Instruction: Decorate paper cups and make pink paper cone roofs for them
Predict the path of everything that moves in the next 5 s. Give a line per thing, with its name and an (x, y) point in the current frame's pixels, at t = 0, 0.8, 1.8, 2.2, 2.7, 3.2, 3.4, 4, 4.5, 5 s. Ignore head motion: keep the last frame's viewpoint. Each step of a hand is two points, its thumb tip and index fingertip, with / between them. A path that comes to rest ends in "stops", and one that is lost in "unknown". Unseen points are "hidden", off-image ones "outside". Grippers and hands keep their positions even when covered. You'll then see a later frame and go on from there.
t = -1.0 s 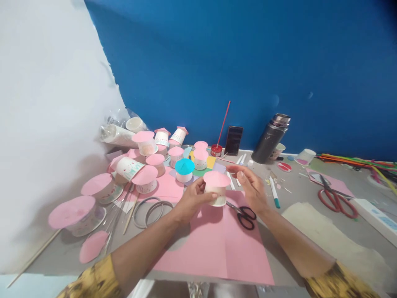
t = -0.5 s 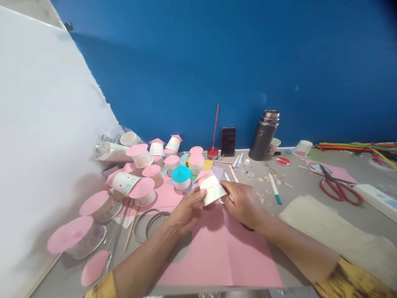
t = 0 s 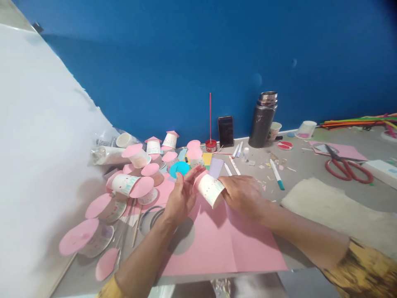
white paper cup with pink cone roof: (209, 187) (209, 191) (209, 191) (209, 191) (215, 181) (209, 185) (210, 188) (209, 191) (211, 192) (208, 203)
left hand: (178, 168)/(200, 166) (185, 173)/(210, 174) (181, 173)/(207, 172) (182, 174)/(208, 172) (215, 196)/(219, 179) (215, 197)/(211, 178) (218, 200)/(217, 182) (220, 206)/(210, 179) (216, 202)/(213, 180) (157, 170)/(187, 167)
right hand: (226, 187)/(225, 191) (223, 188)/(223, 193) (222, 188)/(223, 195) (222, 188)/(222, 194) (222, 187)/(215, 182) (226, 173)/(219, 168) (218, 181)/(210, 173) (228, 169)/(222, 169) (220, 203)/(212, 187) (215, 215)/(208, 190)

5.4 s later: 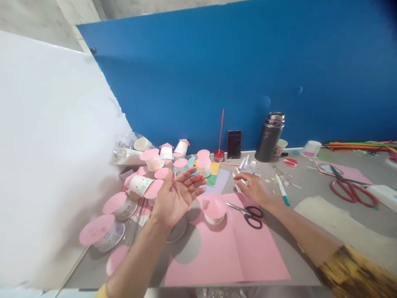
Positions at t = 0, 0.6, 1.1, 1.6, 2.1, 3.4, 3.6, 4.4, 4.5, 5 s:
white marker with teal cap: (282, 190) (282, 190) (282, 190) (282, 190) (282, 190) (282, 190) (282, 190) (282, 190) (282, 190) (279, 178)
left hand: (175, 166)/(196, 169) (204, 206)/(206, 195) (208, 208)/(209, 196) (207, 216)/(196, 195) (193, 213)/(193, 199) unknown
right hand: (237, 180)/(234, 181) (222, 197)/(218, 192) (220, 209)/(215, 193) (229, 190)/(225, 183) (233, 186)/(231, 188) (295, 211)/(297, 213) (296, 211)/(297, 215) (298, 212)/(295, 216) (294, 205)/(294, 210) (275, 182)/(279, 180)

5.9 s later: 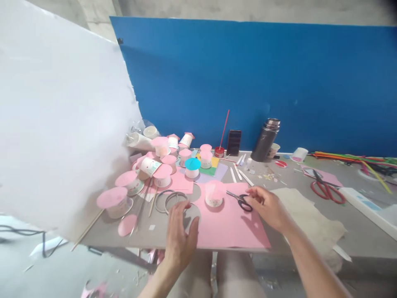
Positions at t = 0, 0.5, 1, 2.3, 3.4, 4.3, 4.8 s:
white paper cup with pink cone roof: (214, 195) (214, 195) (216, 195) (213, 195) (225, 224) (217, 244) (217, 245)
left hand: (194, 217)/(191, 203) (216, 202)/(207, 179) (216, 201)/(214, 176) (214, 201)/(199, 177) (165, 210)/(202, 195) (179, 224)/(219, 218) (192, 231)/(213, 205)
right hand: (246, 195)/(246, 193) (226, 196)/(228, 181) (218, 193)/(221, 178) (231, 208)/(231, 195) (234, 242)/(232, 258) (233, 257)/(237, 283) (234, 257)/(237, 284)

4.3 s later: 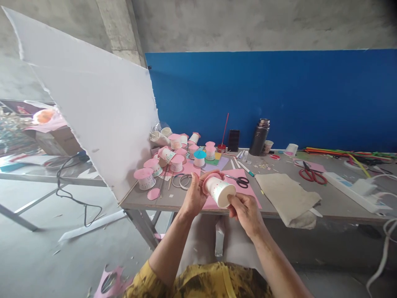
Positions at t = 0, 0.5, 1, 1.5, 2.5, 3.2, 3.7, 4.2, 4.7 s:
white paper cup with pink cone roof: (218, 189) (218, 191) (217, 191) (218, 191) (222, 189) (228, 181) (224, 183) (230, 194) (231, 199)
left hand: (195, 169)/(219, 173) (202, 175)/(215, 167) (211, 179)/(218, 173) (214, 180)/(219, 173) (195, 173)/(218, 174) (224, 198)/(225, 202) (224, 198)/(222, 200) (224, 204)/(226, 209) (223, 207)/(227, 209)
right hand: (228, 195)/(231, 211) (229, 196)/(231, 213) (226, 195)/(231, 213) (229, 194)/(231, 212) (230, 193)/(233, 211) (237, 190)/(232, 196) (235, 188)/(230, 194) (241, 191)/(240, 181) (239, 204)/(235, 183)

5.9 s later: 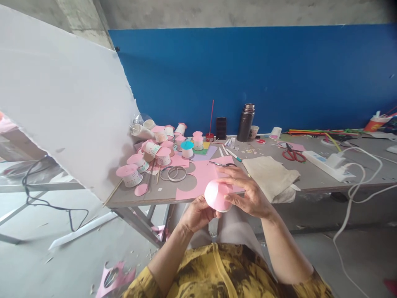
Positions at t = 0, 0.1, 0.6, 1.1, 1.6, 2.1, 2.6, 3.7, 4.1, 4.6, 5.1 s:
white paper cup with pink cone roof: (218, 195) (219, 196) (214, 190) (222, 189) (223, 184) (222, 185) (216, 188) (220, 188) (222, 190) (222, 193) (226, 192)
left hand: (213, 201)/(218, 197) (213, 201)/(219, 197) (209, 200)/(214, 197) (208, 196)/(207, 176) (214, 193)/(210, 176) (207, 189)/(202, 173) (200, 180)/(202, 174) (193, 183)/(207, 177) (212, 190)/(211, 177) (221, 199)/(218, 177) (227, 207)/(218, 174)
right hand: (223, 197)/(215, 181) (222, 198)/(215, 183) (234, 190)/(226, 194) (234, 193)/(230, 201) (230, 194)/(225, 200) (226, 198)/(228, 215) (222, 202)/(223, 217) (223, 201)/(225, 219) (233, 196)/(229, 206) (234, 198)/(232, 209) (238, 198)/(235, 206)

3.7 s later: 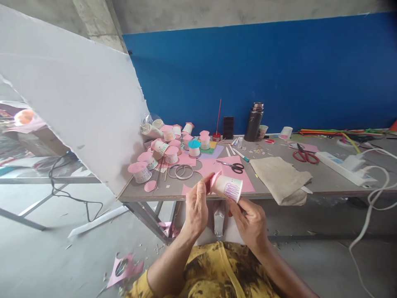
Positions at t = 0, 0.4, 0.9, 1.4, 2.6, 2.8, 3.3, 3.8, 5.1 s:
white paper cup with pink cone roof: (226, 186) (228, 188) (228, 192) (232, 191) (227, 203) (227, 205) (230, 204) (224, 189) (225, 178)
left hand: (200, 180)/(213, 175) (219, 188)/(218, 175) (227, 197)/(225, 175) (233, 205)/(225, 172) (236, 220)/(236, 190) (238, 225)/(237, 193) (232, 237)/(235, 182) (231, 204)/(213, 167) (222, 190)/(220, 191)
right hand: (229, 199)/(232, 217) (240, 195)/(235, 204) (241, 197)/(238, 208) (245, 197)/(242, 205) (237, 199)/(236, 203) (237, 200)/(235, 205) (237, 201)/(237, 203) (237, 202)/(231, 203) (236, 189)/(234, 191)

